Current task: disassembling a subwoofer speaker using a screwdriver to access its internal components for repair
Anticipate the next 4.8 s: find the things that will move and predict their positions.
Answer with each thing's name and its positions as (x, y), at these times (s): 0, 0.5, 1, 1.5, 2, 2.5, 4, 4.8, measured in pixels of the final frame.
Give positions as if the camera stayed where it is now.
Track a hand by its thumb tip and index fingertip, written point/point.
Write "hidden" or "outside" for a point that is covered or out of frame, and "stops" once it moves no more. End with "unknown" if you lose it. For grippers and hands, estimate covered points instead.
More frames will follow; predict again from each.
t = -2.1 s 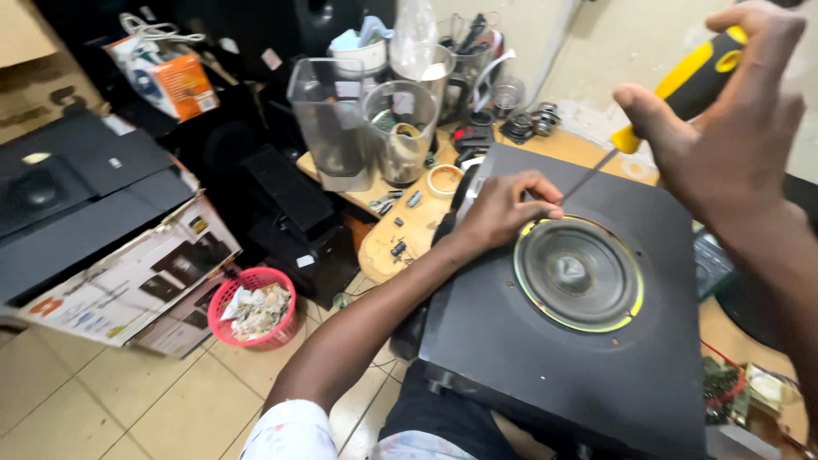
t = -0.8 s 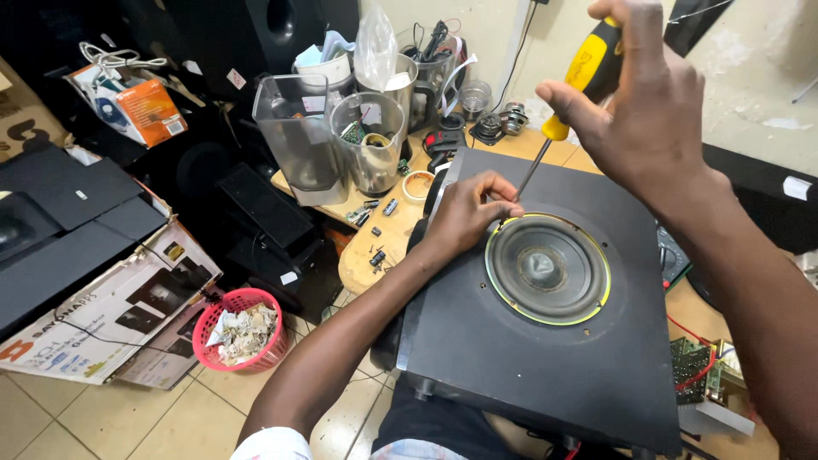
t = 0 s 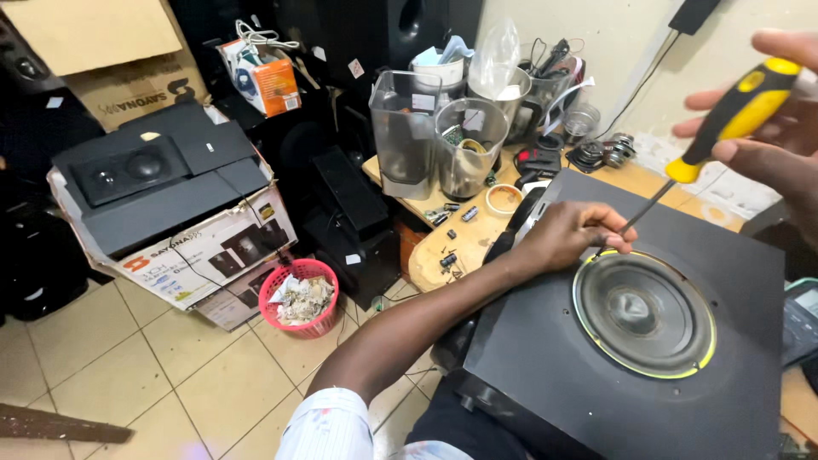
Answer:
yellow and black screwdriver: (700, 151) (710, 152) (714, 155) (724, 163) (715, 165) (721, 162) (720, 168) (706, 168)
left hand: (627, 240)/(635, 234) (628, 245)/(631, 236) (634, 245)/(627, 234) (632, 250)/(622, 238) (629, 245)/(635, 244) (627, 248)/(628, 239) (617, 241)/(635, 243) (619, 247)/(629, 252)
right hand: (715, 143)/(752, 37) (708, 145)/(798, 37) (701, 134)/(788, 58) (710, 126)/(794, 85) (698, 102)/(787, 88) (709, 158)/(756, 75) (721, 140)/(776, 93) (703, 160)/(749, 85)

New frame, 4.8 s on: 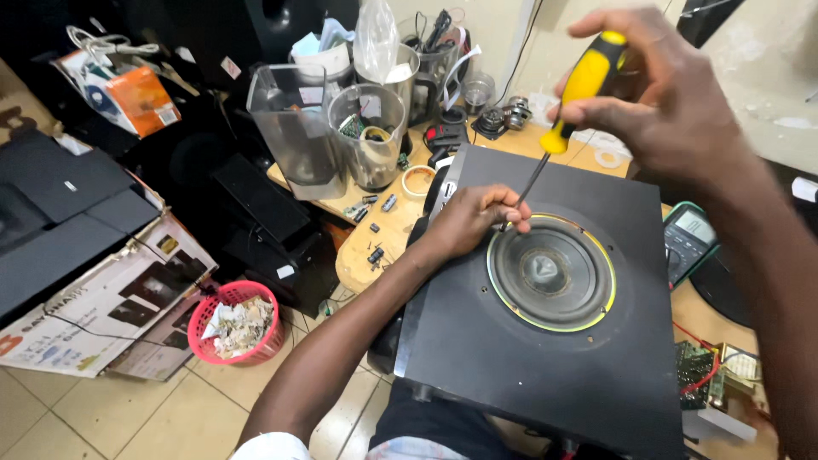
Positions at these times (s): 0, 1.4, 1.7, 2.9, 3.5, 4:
yellow and black screwdriver: (564, 125) (586, 125) (684, 128) (716, 169) (695, 164) (696, 168)
small dark screw: hidden (503, 231) (537, 209) (525, 226) (497, 205) (497, 199)
left hand: (516, 211)/(527, 214) (516, 202)/(518, 189) (468, 202)/(474, 181) (501, 210)/(509, 213) (484, 197)/(490, 200) (480, 193)/(485, 195)
right hand: (559, 118)/(583, 38) (571, 102)/(633, 60) (691, 91)/(777, 61) (740, 125)/outside (716, 135)/outside (719, 146)/outside

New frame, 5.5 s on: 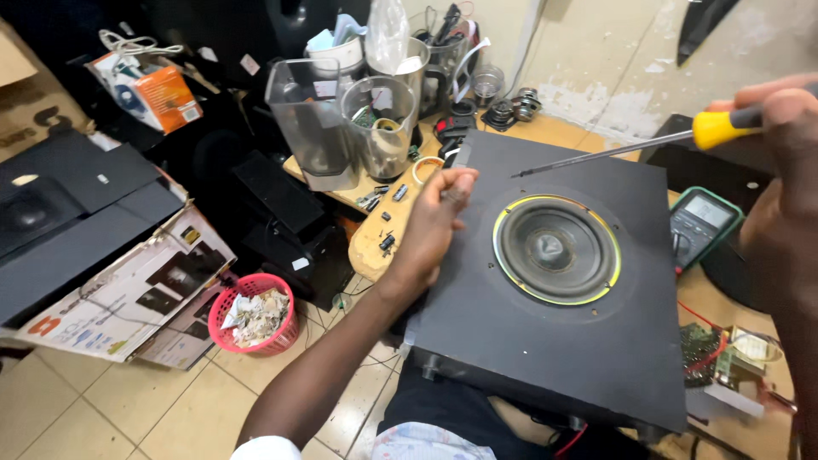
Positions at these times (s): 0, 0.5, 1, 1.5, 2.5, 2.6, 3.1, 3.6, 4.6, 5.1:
yellow and black screwdriver: (731, 124) (646, 153) (638, 163) (646, 174) (602, 168) (601, 172) (580, 167) (595, 176) (584, 183) (576, 187)
small dark screw: (521, 174) (514, 248) (520, 269) (535, 280) (526, 275) (526, 278) (526, 276) (521, 278) (521, 278) (524, 271)
left hand: (470, 180)/(475, 177) (523, 218)/(540, 212) (541, 244)/(554, 237) (533, 253)/(562, 249) (541, 254)/(550, 255) (542, 257)/(549, 255) (538, 250)/(547, 250) (552, 262)/(549, 248) (541, 245)/(567, 229) (547, 258)/(546, 254)
right hand: (786, 96)/(738, 102) (646, 121)/(728, 55) (625, 135)/(703, 67) (636, 148)/(704, 82) (608, 162)/(651, 42) (608, 166)/(641, 59) (597, 171)/(610, 47) (572, 137)/(633, 85) (552, 137)/(606, 102) (597, 193)/(573, 117)

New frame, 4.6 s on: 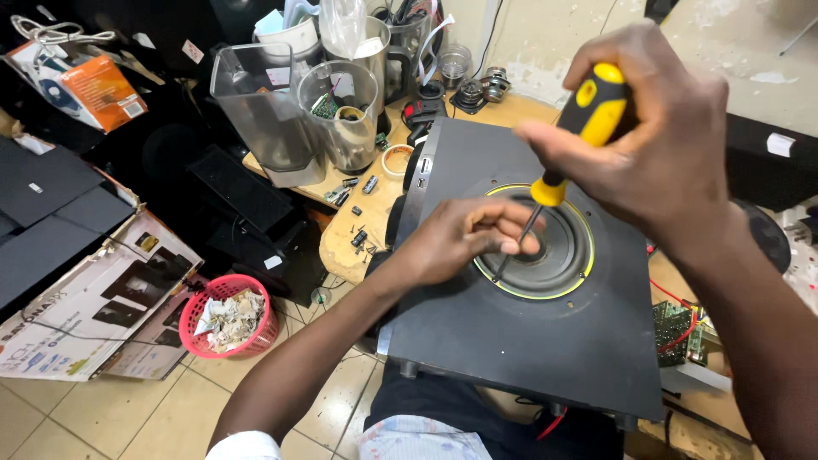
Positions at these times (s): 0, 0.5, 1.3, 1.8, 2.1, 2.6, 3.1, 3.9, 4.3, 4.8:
yellow and black screwdriver: (556, 175) (548, 184) (556, 182) (557, 180) (538, 187) (551, 185) (542, 173) (571, 181) (619, 197) (808, 295)
small dark screw: (495, 279) (496, 278) (493, 279) (494, 281) (491, 281) (493, 278) (493, 285) (509, 280) (511, 283) hidden
left hand: (514, 239)/(541, 221) (521, 252)/(521, 248) (522, 242)/(544, 231) (520, 239)/(532, 242) (518, 245)/(527, 249) (519, 246)/(533, 250) (513, 241)/(528, 248) (524, 254)/(531, 257) (523, 257)/(533, 255) (520, 296)/(528, 273)
right hand: (520, 125)/(576, 86) (571, 190)/(541, 105) (524, 118)/(583, 90) (536, 149)/(585, 92) (557, 190)/(517, 103) (579, 177)/(544, 100) (557, 164)/(536, 85) (546, 185)/(590, 83) (598, 177)/(701, 103) outside

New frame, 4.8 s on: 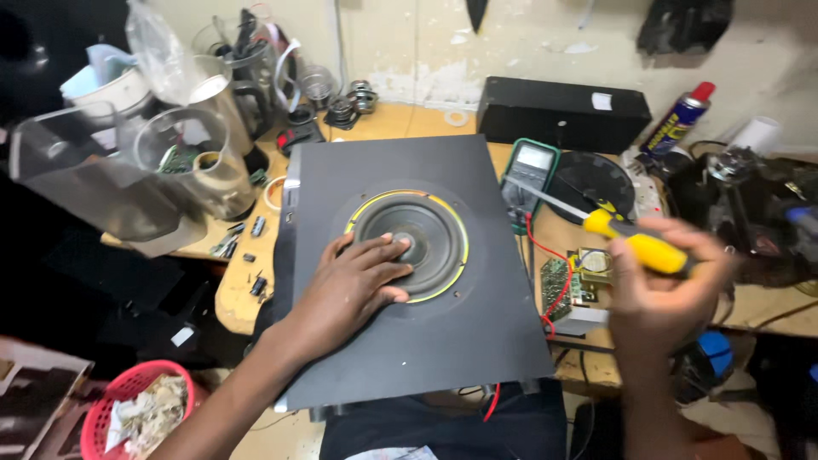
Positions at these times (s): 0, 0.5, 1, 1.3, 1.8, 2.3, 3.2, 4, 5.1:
yellow and black screwdriver: (613, 230) (552, 256) (494, 271) (482, 285) (472, 282) (488, 287) (497, 263) (512, 248) (504, 260)
left hand: (407, 299)/(411, 273) (405, 296)/(411, 260) (401, 252)/(427, 240) (390, 268)/(413, 258) (412, 271)/(414, 262) (415, 275)/(419, 264) (397, 259)/(422, 246) (428, 305)/(431, 272) (415, 294)/(437, 263)
right hand: (628, 238)/(689, 242) (571, 294)/(589, 289) (511, 294)/(517, 296) (496, 306)/(491, 282) (494, 303)/(474, 277) (488, 299)/(487, 275) (493, 270)/(490, 253) (504, 256)/(518, 232) (498, 262)/(506, 257)

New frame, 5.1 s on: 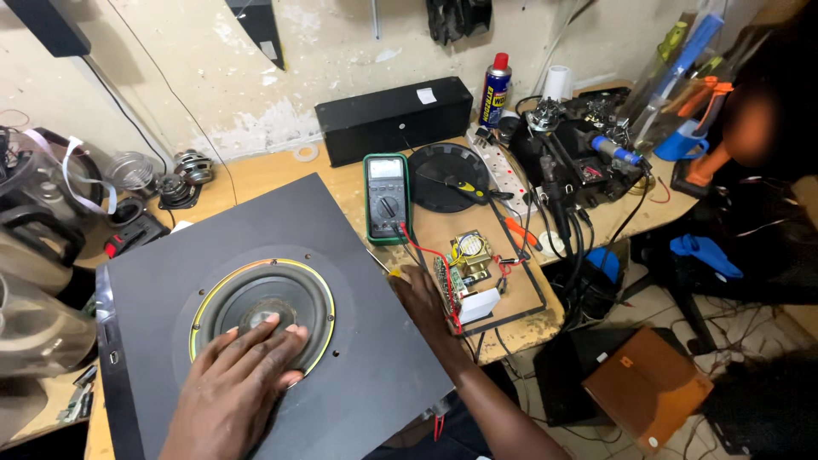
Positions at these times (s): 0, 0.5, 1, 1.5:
left hand: (294, 373)/(302, 333) (296, 375)/(292, 355) (287, 370)/(283, 359) (272, 367)/(268, 368)
right hand: (393, 281)/(400, 271) (395, 290)/(390, 271) (402, 288)/(394, 272) (358, 362)/(342, 332)

